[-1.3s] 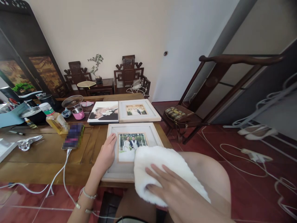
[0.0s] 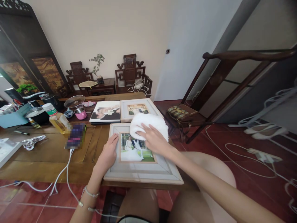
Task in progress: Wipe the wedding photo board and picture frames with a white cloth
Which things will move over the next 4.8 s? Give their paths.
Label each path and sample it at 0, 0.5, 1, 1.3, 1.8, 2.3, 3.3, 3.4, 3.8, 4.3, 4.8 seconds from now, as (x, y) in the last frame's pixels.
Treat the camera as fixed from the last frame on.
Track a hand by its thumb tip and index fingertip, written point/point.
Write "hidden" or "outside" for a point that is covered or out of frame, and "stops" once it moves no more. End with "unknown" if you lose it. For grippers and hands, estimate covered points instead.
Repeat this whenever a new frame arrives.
white fluffy cloth: (149, 128) (152, 173) (142, 124) (142, 152) (141, 140) (139, 146) (132, 136) (133, 144) (139, 160) (176, 161) (163, 166)
left hand: (112, 149)/(120, 137) (112, 149)/(120, 136) (112, 148)/(120, 137) (113, 148)/(120, 136) (113, 147)/(120, 136) (114, 146)/(120, 136) (118, 141)/(118, 131) (117, 142)/(118, 131) (119, 143)/(119, 133) (114, 147)/(120, 135) (113, 147)/(120, 135)
right hand: (150, 141)/(136, 133) (162, 194)/(136, 193) (144, 136)/(129, 132) (144, 170)/(127, 165) (145, 155)/(127, 149) (141, 166)/(125, 160) (127, 154)/(116, 147) (127, 165)/(116, 158) (138, 182)/(123, 175) (177, 184)/(155, 179) (164, 192)/(143, 182)

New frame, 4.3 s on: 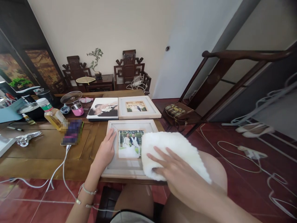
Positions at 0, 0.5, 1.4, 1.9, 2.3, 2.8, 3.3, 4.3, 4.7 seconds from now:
white fluffy cloth: (172, 157) (159, 162) (123, 122) (157, 122) (177, 162) (156, 125) (176, 163) (178, 169) (153, 121)
right hand: (172, 180)/(151, 174) (159, 187)/(139, 178) (123, 131)/(113, 128) (164, 131)/(147, 129) (178, 171)/(157, 167) (159, 133)/(146, 132) (177, 177)/(160, 176) (179, 185)/(158, 181) (153, 133)/(141, 126)

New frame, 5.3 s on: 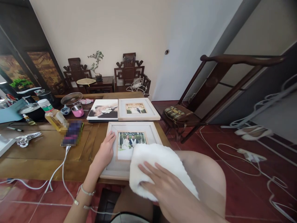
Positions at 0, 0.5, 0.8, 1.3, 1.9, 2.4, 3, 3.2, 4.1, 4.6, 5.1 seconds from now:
white fluffy cloth: (159, 172) (145, 126) (155, 160) (144, 131) (146, 169) (137, 123) (142, 170) (138, 144) (157, 159) (136, 162) (177, 163)
right hand: (160, 191)/(139, 184) (146, 140)/(133, 134) (156, 181)/(136, 176) (147, 147)/(131, 137) (150, 189)/(128, 183) (146, 136)/(126, 131) (150, 194)/(125, 187) (143, 161)/(124, 153) (163, 181)/(142, 176) (136, 186)/(121, 180) (181, 188)/(162, 188)

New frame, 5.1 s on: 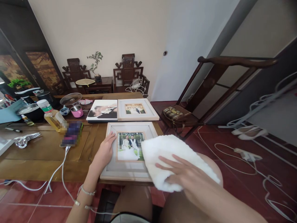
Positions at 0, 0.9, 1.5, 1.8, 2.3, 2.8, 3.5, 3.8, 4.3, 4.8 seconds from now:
white fluffy cloth: (175, 163) (179, 168) (152, 124) (159, 136) (154, 168) (128, 117) (156, 125) (165, 145) (158, 133) (157, 135)
right hand: (179, 187)/(162, 187) (180, 193)/(162, 192) (156, 135)/(144, 127) (159, 148)/(145, 143) (160, 190)/(136, 183) (136, 129)/(120, 123) (162, 134)/(145, 132) (178, 160)/(154, 156) (172, 141)/(154, 133) (161, 150)/(145, 144)

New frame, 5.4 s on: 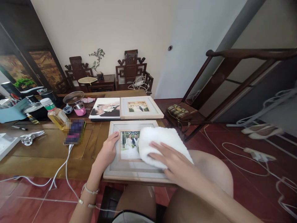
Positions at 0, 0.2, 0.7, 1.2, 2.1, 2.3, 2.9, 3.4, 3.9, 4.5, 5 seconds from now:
white fluffy cloth: (163, 147) (158, 128) (168, 160) (156, 138) (156, 166) (154, 138) (157, 170) (149, 127) (157, 173) (143, 123) (142, 125)
right hand: (171, 167)/(148, 155) (157, 141)/(144, 130) (172, 182)/(148, 172) (157, 153)/(140, 142) (168, 190)/(138, 178) (155, 152)/(138, 142) (170, 193)/(140, 191) (150, 140)/(135, 132) (167, 196)/(138, 194) (145, 136)/(129, 130) unknown

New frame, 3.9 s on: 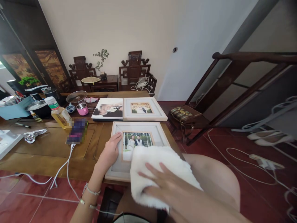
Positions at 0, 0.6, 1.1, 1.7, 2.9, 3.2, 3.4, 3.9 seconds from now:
white fluffy cloth: (161, 177) (147, 125) (146, 126) (145, 127) (147, 157) (147, 162) (145, 132) (138, 158)
left hand: (116, 144)/(124, 136) (115, 144)/(124, 136) (116, 144)/(124, 136) (115, 145)/(124, 136) (115, 144)/(123, 135) (116, 143)/(123, 135) (118, 142)/(123, 135) (117, 138)/(119, 130)
right hand: (172, 201)/(141, 197) (149, 138)/(132, 131) unknown

